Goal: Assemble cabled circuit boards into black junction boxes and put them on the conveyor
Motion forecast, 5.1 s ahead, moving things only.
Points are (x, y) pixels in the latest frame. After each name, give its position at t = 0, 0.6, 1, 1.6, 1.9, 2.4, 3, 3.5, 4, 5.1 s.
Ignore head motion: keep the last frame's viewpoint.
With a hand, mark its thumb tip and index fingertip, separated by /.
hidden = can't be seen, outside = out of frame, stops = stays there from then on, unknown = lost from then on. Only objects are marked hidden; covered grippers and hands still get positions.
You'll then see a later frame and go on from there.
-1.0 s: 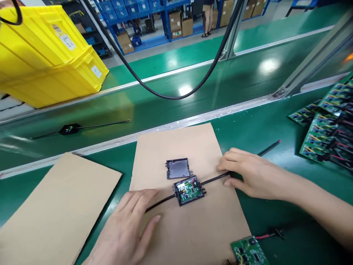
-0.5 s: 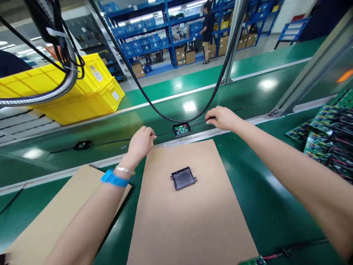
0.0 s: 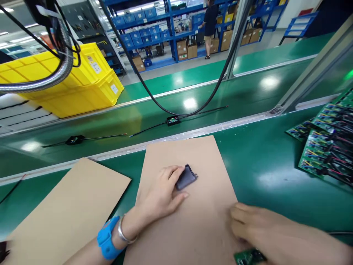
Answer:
black junction box shell: (186, 178) (196, 211) (185, 215) (190, 209) (189, 208) (189, 208) (192, 207) (191, 209) (195, 204) (201, 204)
cabled green circuit board: (247, 258) (209, 226) (188, 210) (188, 211) (186, 209) (186, 208) (192, 208) (188, 208) (194, 203) (199, 202)
left hand: (188, 201)/(186, 170) (202, 225)/(197, 229) (189, 217)/(185, 221) (191, 227)/(187, 200) (190, 225)/(186, 200) (190, 228)/(185, 197) (174, 216)/(180, 225) (172, 214)/(181, 213) (187, 228)/(190, 222) (192, 224)/(204, 215)
right hand: (251, 261)/(239, 240) (228, 209)/(221, 205) (202, 217)/(190, 211) (194, 206)/(196, 208) (196, 203)/(196, 208) (196, 203)/(195, 208) (194, 200)/(194, 209) (186, 208)/(186, 198) (191, 223)/(192, 197) (217, 200)/(220, 211)

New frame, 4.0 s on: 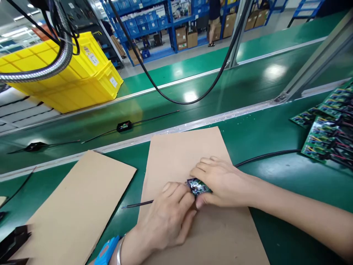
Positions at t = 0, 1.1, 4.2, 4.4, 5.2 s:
left hand: (192, 209)/(194, 204) (196, 206)/(207, 199) outside outside outside
right hand: (195, 205)/(195, 183) (219, 184)/(222, 194) unknown

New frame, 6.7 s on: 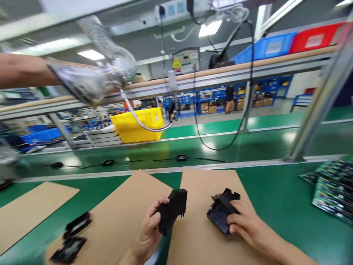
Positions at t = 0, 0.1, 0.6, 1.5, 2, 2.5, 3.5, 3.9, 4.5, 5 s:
black junction box shell: (219, 219) (225, 222) stops
black junction box shell: (225, 205) (231, 208) (226, 195) stops
black junction box shell: (229, 196) (236, 197) (218, 175) (225, 182) stops
black junction box shell: (168, 217) (184, 208) (202, 191) (207, 191) (203, 186) (202, 188) stops
black junction box shell: (179, 201) (191, 191) (204, 182) (204, 175) stops
cabled green circuit board: hidden hidden hidden hidden hidden (340, 130) (274, 149) (245, 158) (246, 211) (259, 219)
cabled green circuit board: hidden hidden hidden hidden hidden (332, 140) (279, 165) (252, 178) (250, 227) (251, 228)
joined pair of cabled circuit boards: hidden hidden hidden hidden hidden (320, 156) (258, 157) (261, 211) (257, 252) (259, 257)
left hand: (158, 214)/(166, 203) (185, 206)/(186, 195) (200, 204)/(209, 200) (205, 173)/(208, 169) (205, 175)/(205, 173) (295, 165)/(290, 167) (295, 187)/(255, 155) (258, 222)/(249, 207) (254, 262)/(250, 252) (251, 264)/(250, 256)
right hand: (232, 227)/(229, 229) (237, 231)/(231, 228) (231, 179)/(219, 181) (228, 193)/(223, 189) (288, 178)/(286, 170) (339, 170)/(335, 171) (295, 178)/(289, 177) (315, 203)/(326, 206) (252, 222)/(251, 216) (262, 235)/(259, 229)

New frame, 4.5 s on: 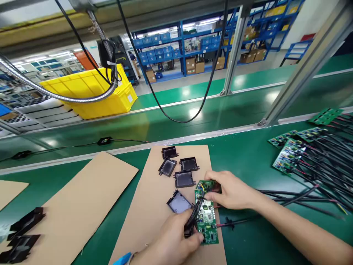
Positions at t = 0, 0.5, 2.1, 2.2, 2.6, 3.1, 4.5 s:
black junction box shell: (179, 203) (179, 203) (179, 186) (175, 186) (175, 188) (181, 189) (181, 189)
cabled green circuit board: (205, 188) (215, 196) (186, 180) (181, 182) (175, 185) (181, 190) (179, 190)
left hand: (201, 236)/(202, 224) (200, 237)/(201, 228) (174, 191)/(176, 174) (177, 187)/(178, 180) (177, 187)/(176, 180) (176, 201)/(177, 183) (168, 193)/(173, 191)
right hand: (208, 198)/(209, 192) (214, 212)/(213, 205) (193, 181)/(204, 187) (191, 180)/(199, 187) (187, 182)/(181, 182) (187, 186)/(185, 186) (184, 191)/(184, 192)

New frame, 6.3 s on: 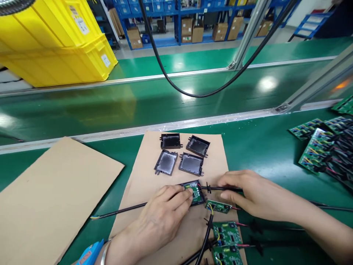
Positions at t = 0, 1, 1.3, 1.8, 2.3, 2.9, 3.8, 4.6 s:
black junction box shell: (192, 194) (192, 193) (192, 189) (190, 194) (191, 194) (187, 195) (188, 104) (122, 116)
black junction box shell: (191, 163) (191, 163) (191, 163) (191, 163) (191, 163) (191, 163) (191, 163) (196, 181)
cabled green circuit board: (194, 193) (193, 193) (193, 188) (191, 193) (191, 194) (187, 195) (189, 103) (122, 116)
left hand: (183, 208)/(195, 200) (183, 213)/(191, 206) (178, 212)/(197, 200) (178, 213)/(195, 204) (177, 213)/(188, 204) (172, 199)/(177, 198) (169, 104)/(170, 105) (196, 193)/(198, 190)
right hand: (222, 193)/(216, 190) (212, 192)/(211, 195) (208, 192)/(209, 194) (214, 188)/(210, 195) (211, 188)/(204, 191) (201, 201)/(196, 202) (262, 170)/(256, 163) (229, 212)/(240, 223)

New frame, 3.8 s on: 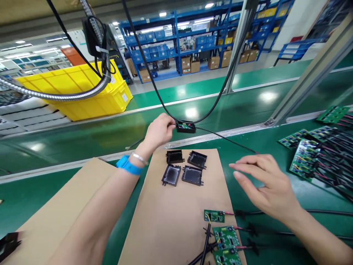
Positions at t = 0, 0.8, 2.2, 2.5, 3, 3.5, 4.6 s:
black junction box shell: (185, 127) (141, 139) stops
black junction box shell: (192, 175) (197, 188) (192, 201) (192, 202) (191, 202) (191, 202) (197, 206)
cabled green circuit board: (185, 127) (141, 139) stops
cabled green circuit board: (215, 216) (214, 214) (190, 201) (190, 201) (189, 202) (189, 202) (197, 208)
left hand: (172, 127)/(172, 128) (196, 197)/(199, 196) (187, 215)/(187, 195) (188, 218)/(187, 195) (188, 216)/(187, 193) (188, 214)/(186, 193) (175, 205)/(184, 204)
right hand: (240, 172)/(233, 166) (225, 213)/(234, 222) (196, 202)/(197, 200) (194, 201)/(198, 201) (194, 203)/(197, 201) (192, 205)/(192, 201) (185, 205)/(188, 193)

